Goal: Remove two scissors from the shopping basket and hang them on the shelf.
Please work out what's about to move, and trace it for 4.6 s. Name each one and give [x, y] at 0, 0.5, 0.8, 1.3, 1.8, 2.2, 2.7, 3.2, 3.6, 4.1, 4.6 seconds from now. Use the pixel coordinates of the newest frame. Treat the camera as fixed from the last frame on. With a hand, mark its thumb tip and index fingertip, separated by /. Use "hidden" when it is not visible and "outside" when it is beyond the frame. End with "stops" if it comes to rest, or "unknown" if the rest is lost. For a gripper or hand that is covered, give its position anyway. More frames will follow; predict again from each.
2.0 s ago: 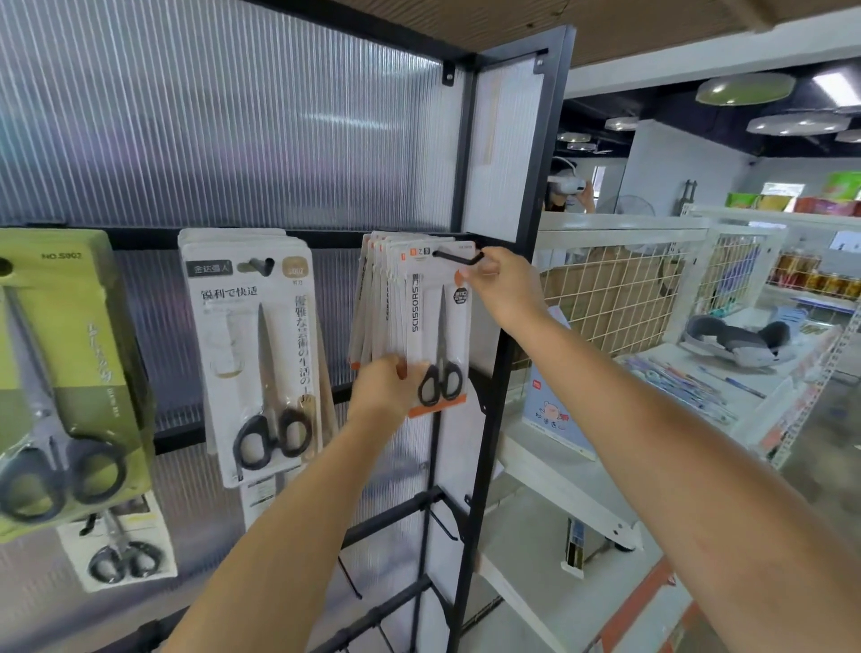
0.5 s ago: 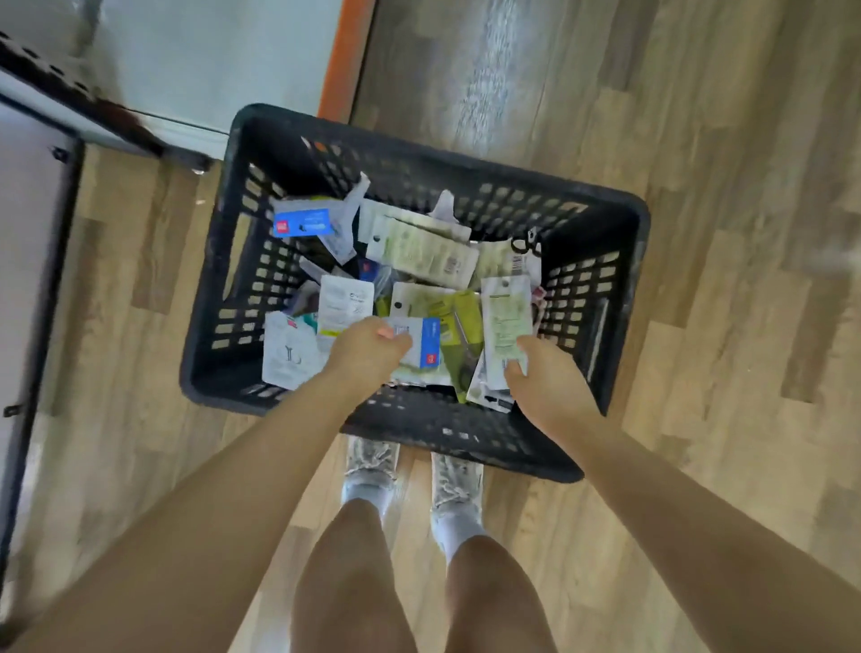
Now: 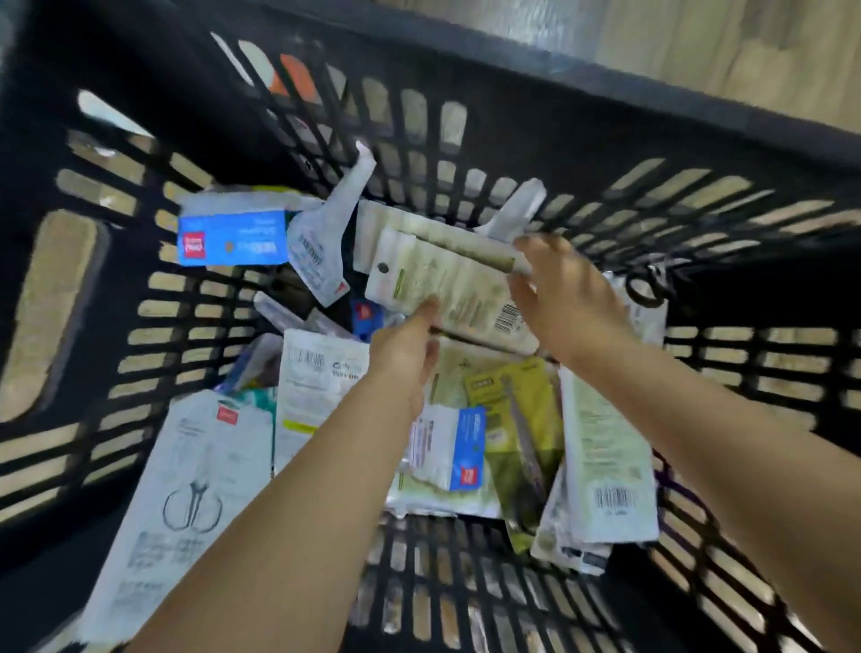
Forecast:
green scissors pack: [451, 289] [447, 288] [449, 299] [402, 351] [347, 378] [400, 420] [397, 416] [339, 457] hidden hidden hidden
green scissors pack: [519, 444] [519, 444] [519, 444] [519, 444] [519, 444] [515, 436] [511, 439] [594, 437] hidden hidden hidden
green scissors pack: [437, 236] [433, 236] [442, 255] [452, 278] [572, 315] [572, 325] [572, 325] [572, 325] [572, 325] hidden hidden
left hand: [441, 295]/[429, 315] [486, 249]/[452, 297] [469, 262]/[463, 282] [380, 338]/[388, 322] [334, 362]/[340, 350] [393, 395]/[398, 402] [392, 415]/[397, 416] [310, 451]/[335, 413] unknown
right hand: [516, 265]/[520, 232] [516, 302]/[521, 265] [494, 282]/[505, 251] [555, 285]/[531, 279] [601, 368]/[570, 368] [539, 377]/[553, 388] [531, 402]/[549, 402] [648, 331]/[619, 303] unknown

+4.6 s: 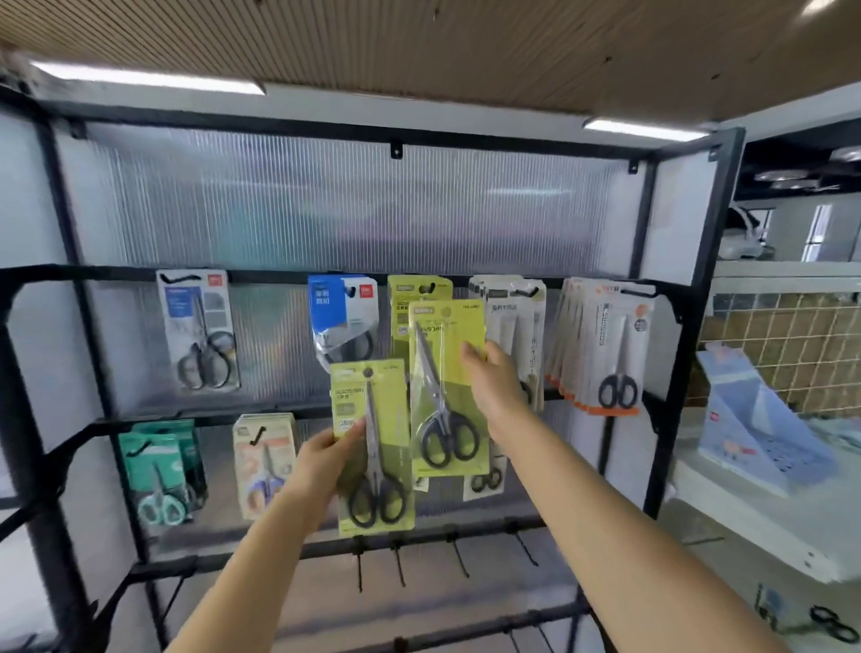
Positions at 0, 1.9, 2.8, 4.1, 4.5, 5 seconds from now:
green scissors pack: [371, 447] [429, 345] [432, 352] [423, 337] [419, 334] hidden
left hand: [367, 421]/[368, 440] [423, 323]/[429, 334] [424, 330]/[429, 346] [405, 365]/[398, 380] [432, 405]/[430, 390] outside
right hand: [464, 335]/[480, 334] [449, 324]/[434, 337] [453, 274]/[453, 280] [440, 277]/[442, 278] [470, 333]/[474, 317] outside

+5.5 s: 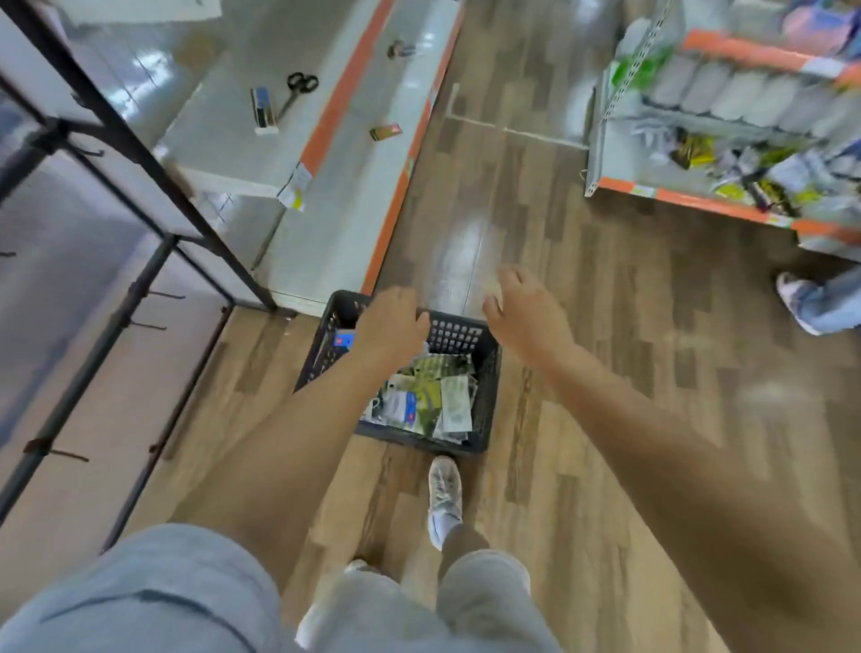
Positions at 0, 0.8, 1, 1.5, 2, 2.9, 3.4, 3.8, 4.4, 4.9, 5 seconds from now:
green scissors pack: [443, 365] [443, 365] [443, 365] [438, 366] [440, 372] [435, 366] [385, 300] [227, 143] hidden hidden hidden
green scissors pack: [428, 401] [428, 401] [428, 401] [428, 401] [428, 404] [407, 387] [342, 328] [166, 216] hidden hidden hidden
left hand: [424, 308]/[411, 305] [425, 404]/[420, 415] [431, 405]/[426, 411] [432, 407]/[411, 414] [425, 405]/[418, 410] [399, 383]/[403, 383] [325, 322]/[331, 322] [118, 197]/[151, 220] unknown
right hand: [494, 288]/[502, 273] [458, 392]/[462, 386] [450, 390]/[453, 384] [430, 376]/[435, 362] [432, 375]/[438, 361] [434, 362]/[440, 360] [387, 285]/[390, 296] [221, 115]/[243, 128] unknown

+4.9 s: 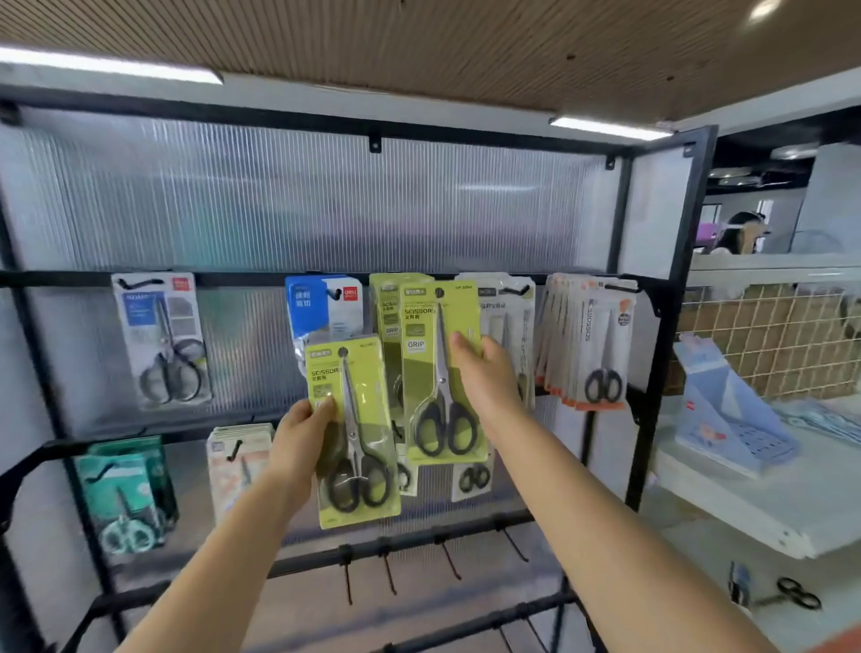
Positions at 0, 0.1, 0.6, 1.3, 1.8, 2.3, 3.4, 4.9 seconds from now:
green scissors pack: [443, 372] [446, 362] [434, 355] [428, 341] [442, 286] [442, 286] hidden hidden
green scissors pack: [351, 431] [348, 430] [340, 431] [353, 435] [405, 414] [421, 367] [412, 345] hidden
left hand: [330, 399]/[339, 413] [327, 397]/[334, 410] [318, 402]/[324, 408] [337, 404]/[340, 414] [387, 384]/[394, 390] [409, 386]/[414, 393] [396, 373]/[390, 410] outside
right hand: [458, 327]/[462, 348] [458, 320]/[465, 339] [433, 322]/[437, 332] [425, 317]/[434, 329] [436, 319]/[430, 325] [448, 283]/[448, 283] [432, 276]/[432, 280] outside

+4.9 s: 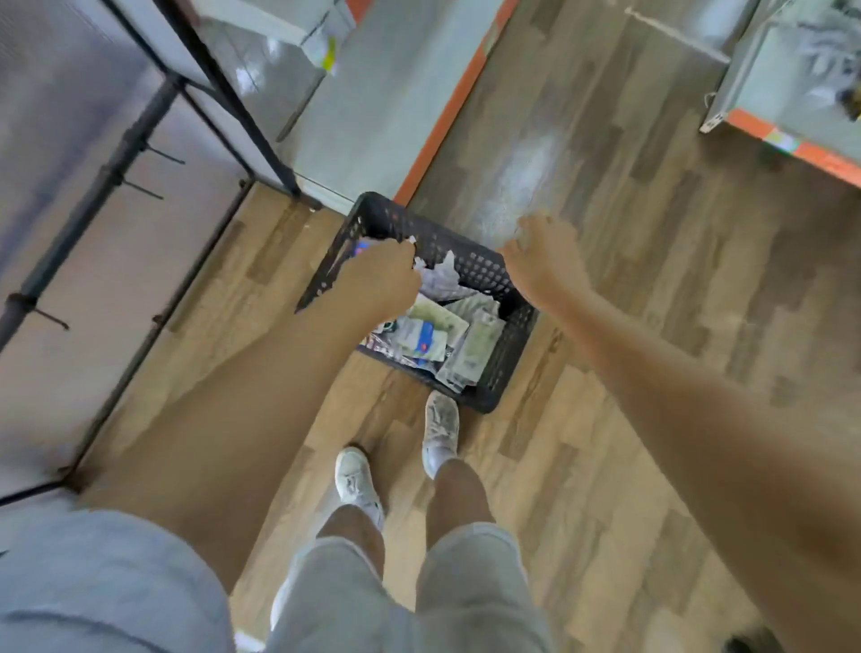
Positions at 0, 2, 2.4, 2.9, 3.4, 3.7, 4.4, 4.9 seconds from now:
green scissors pack: [476, 347] [496, 345] [467, 322] [440, 232] outside hidden hidden hidden
green scissors pack: [439, 318] [425, 325] [410, 311] [383, 249] outside hidden hidden hidden
left hand: [409, 264]/[398, 262] [439, 328]/[442, 330] [417, 324]/[419, 324] [382, 271]/[389, 255] outside unknown
right hand: [516, 234]/[518, 232] [488, 344]/[491, 341] [465, 311]/[462, 309] [434, 198]/[438, 213] outside unknown

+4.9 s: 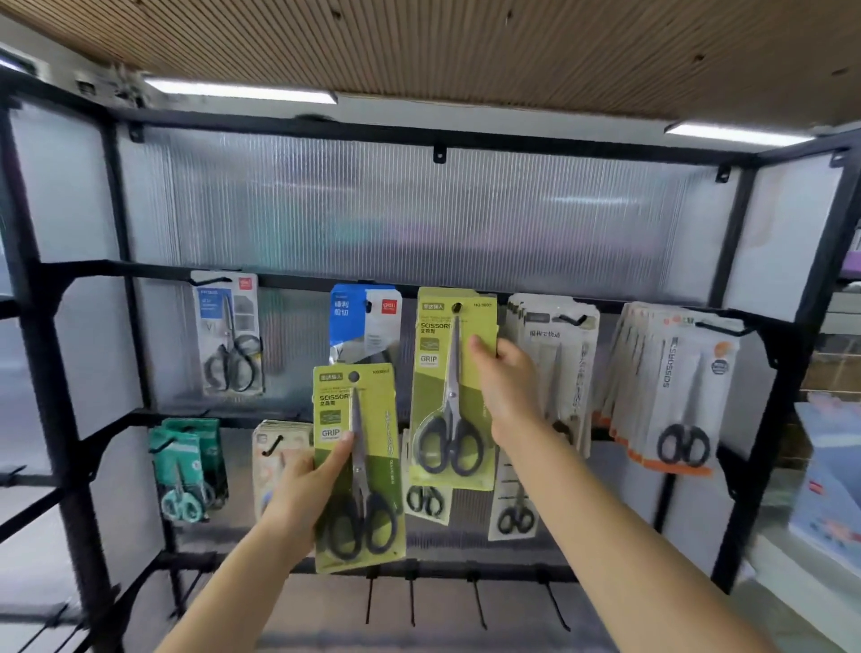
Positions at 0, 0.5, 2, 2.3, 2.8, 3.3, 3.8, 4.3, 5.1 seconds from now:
green scissors pack: [453, 392] [449, 374] [416, 354] hidden hidden hidden hidden hidden hidden
green scissors pack: [358, 466] [355, 432] [453, 387] [442, 374] [448, 372] [434, 406] hidden hidden hidden
left hand: [357, 432]/[360, 455] [349, 404]/[361, 425] [425, 424]/[431, 445] [419, 415]/[421, 429] [425, 412]/[414, 438] [503, 567]/[482, 582] outside outside outside
right hand: [475, 334]/[481, 351] [466, 331]/[474, 348] [472, 295]/[475, 302] [468, 295]/[473, 303] [474, 320]/[485, 297] [588, 571]/[600, 555] outside outside outside

